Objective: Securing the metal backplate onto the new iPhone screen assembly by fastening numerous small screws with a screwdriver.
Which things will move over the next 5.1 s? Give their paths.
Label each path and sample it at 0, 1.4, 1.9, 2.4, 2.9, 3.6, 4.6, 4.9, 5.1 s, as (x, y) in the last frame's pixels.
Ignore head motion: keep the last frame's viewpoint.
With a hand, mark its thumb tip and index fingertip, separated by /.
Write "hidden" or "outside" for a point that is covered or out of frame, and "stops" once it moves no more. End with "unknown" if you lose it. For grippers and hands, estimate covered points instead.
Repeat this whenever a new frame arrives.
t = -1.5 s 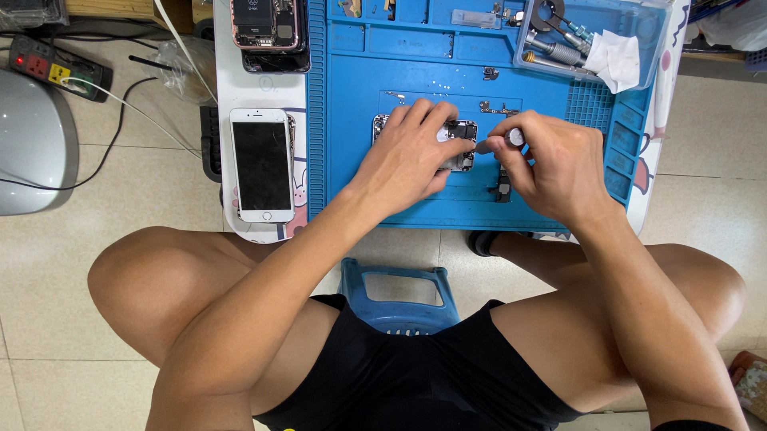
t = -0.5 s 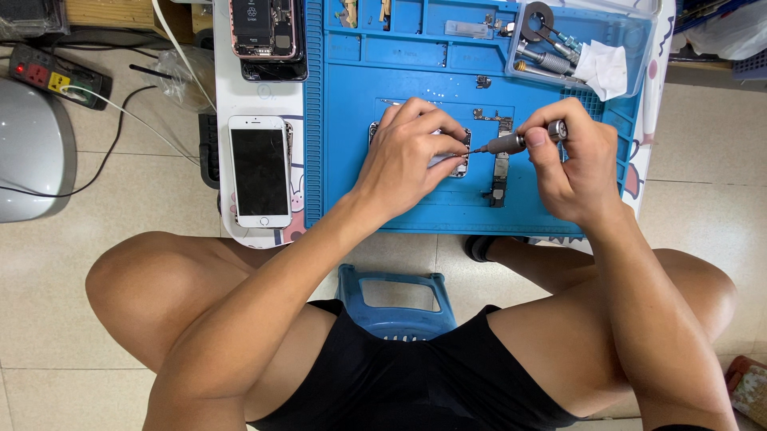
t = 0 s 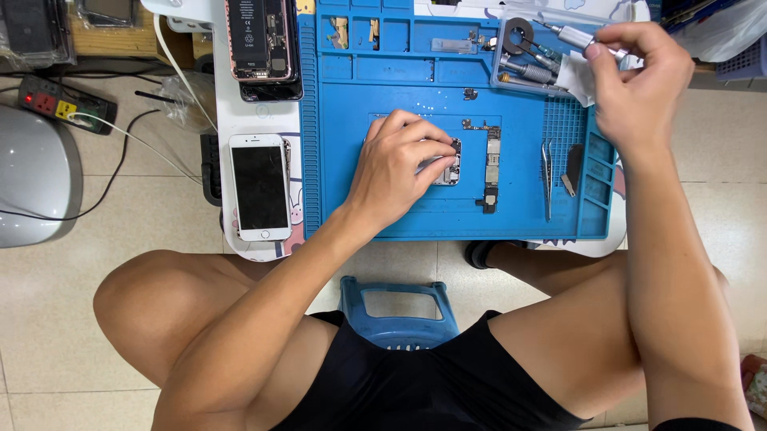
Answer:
grey precision screwdriver: (584, 41) (565, 48) stops
curved metal tweezers: (548, 180) (543, 182) (561, 157) (584, 184) (533, 218) (524, 220) (515, 221) stops
left hand: (454, 161)/(454, 157) (412, 120)/(418, 117) (433, 146)/(437, 143) (445, 161)/(452, 155) (459, 176)/(466, 167) (460, 177)/(467, 172) (458, 182)/(464, 171) (458, 180)/(464, 172) (461, 186)/(467, 167)
right hand: (598, 44)/(598, 35) (544, 174)/(542, 166) (559, 145)/(563, 136) (534, 162)/(537, 147) (494, 193)/(486, 195) (490, 192)/(481, 196) stops

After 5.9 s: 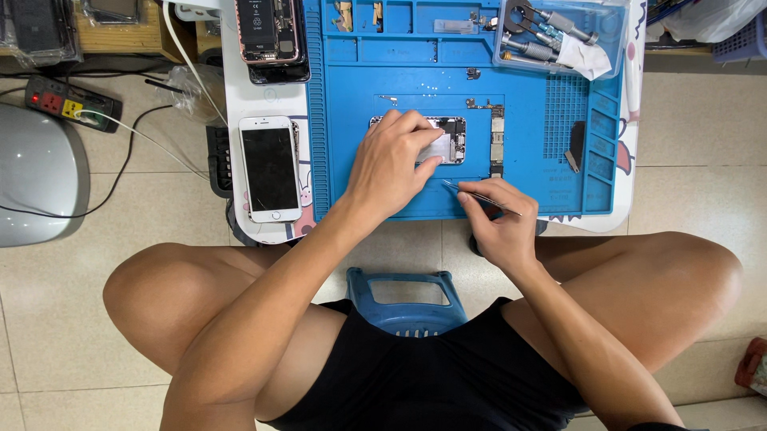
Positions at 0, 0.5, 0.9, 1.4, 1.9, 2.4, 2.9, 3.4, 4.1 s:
curved metal tweezers: (482, 198) (474, 196) (477, 197) (477, 196) (545, 166) (539, 155) (537, 146) stops
left hand: (435, 160)/(438, 135) (428, 160)/(434, 138) (428, 162)/(433, 139) (428, 161)/(433, 139) (427, 161)/(433, 136) (427, 159)/(437, 140) (425, 156)/(440, 145) stops
right hand: (463, 189)/(457, 184) (456, 189)/(452, 183) (457, 190)/(453, 185) (457, 190)/(453, 185) (520, 152)/(521, 141) (530, 155)/(534, 124) (528, 159)/(531, 132) (577, 41)/(577, 37) (558, 33)/(561, 24)

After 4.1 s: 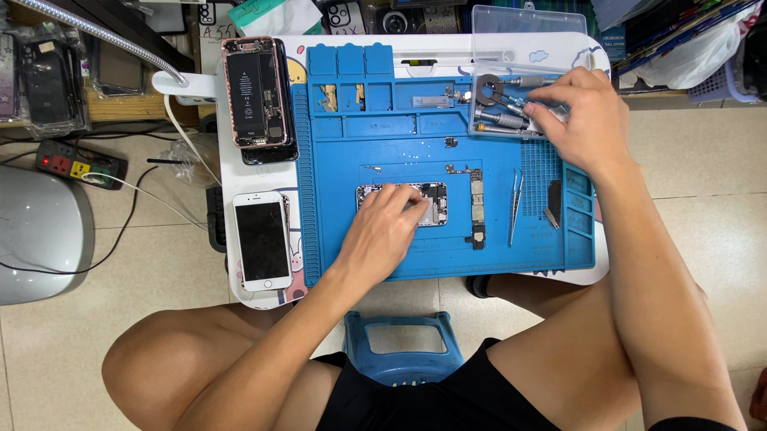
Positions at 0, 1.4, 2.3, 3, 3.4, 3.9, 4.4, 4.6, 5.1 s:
opened silver phone housing: (403, 205) (399, 204) (337, 155) (414, 205) stops
blue precision screwdriver: (518, 110) (529, 106) (591, 82) (664, 151) (692, 150) outside hidden hidden hidden
left hand: (408, 220)/(425, 205) (400, 223)/(405, 200) (360, 181)/(330, 126) (427, 229)/(437, 181) (436, 237)/(442, 183) (420, 196)/(418, 191) (339, 143)/(304, 171) (194, 108)/(188, 142) (107, 196)/(107, 206)
right hand: (528, 105)/(531, 96) (536, 107)/(539, 99) (605, 70)/(601, 71) (704, 143)/(677, 140) (740, 144)/(704, 142) outside outside (743, 187)/(743, 212) (733, 165)/(728, 192)

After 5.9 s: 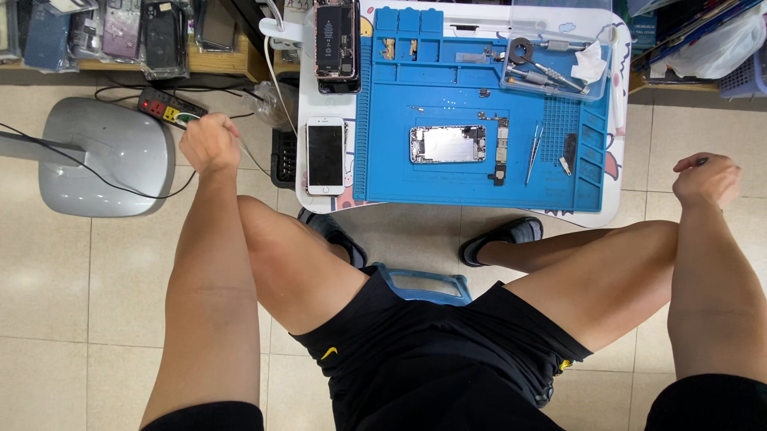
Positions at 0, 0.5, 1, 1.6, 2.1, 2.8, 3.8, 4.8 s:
blue precision screwdriver: (703, 164) (698, 159) (671, 155) (670, 153) (673, 151) (672, 151) (639, 151) (708, 109)
left hand: (220, 140)/(238, 138) (233, 115)/(242, 120) (252, 114)/(253, 126) (269, 116)/(264, 127) (273, 121)/(269, 135) (277, 116)/(274, 130) (259, 112)/(254, 132) (315, 119)/(302, 137)
right hand: (699, 184)/(673, 172) (696, 178)/(673, 170) (659, 144)/(659, 148) (648, 140)/(655, 156) (657, 144)/(657, 158) (657, 141)/(654, 153) (625, 146)/(627, 159) (697, 99)/(689, 82)

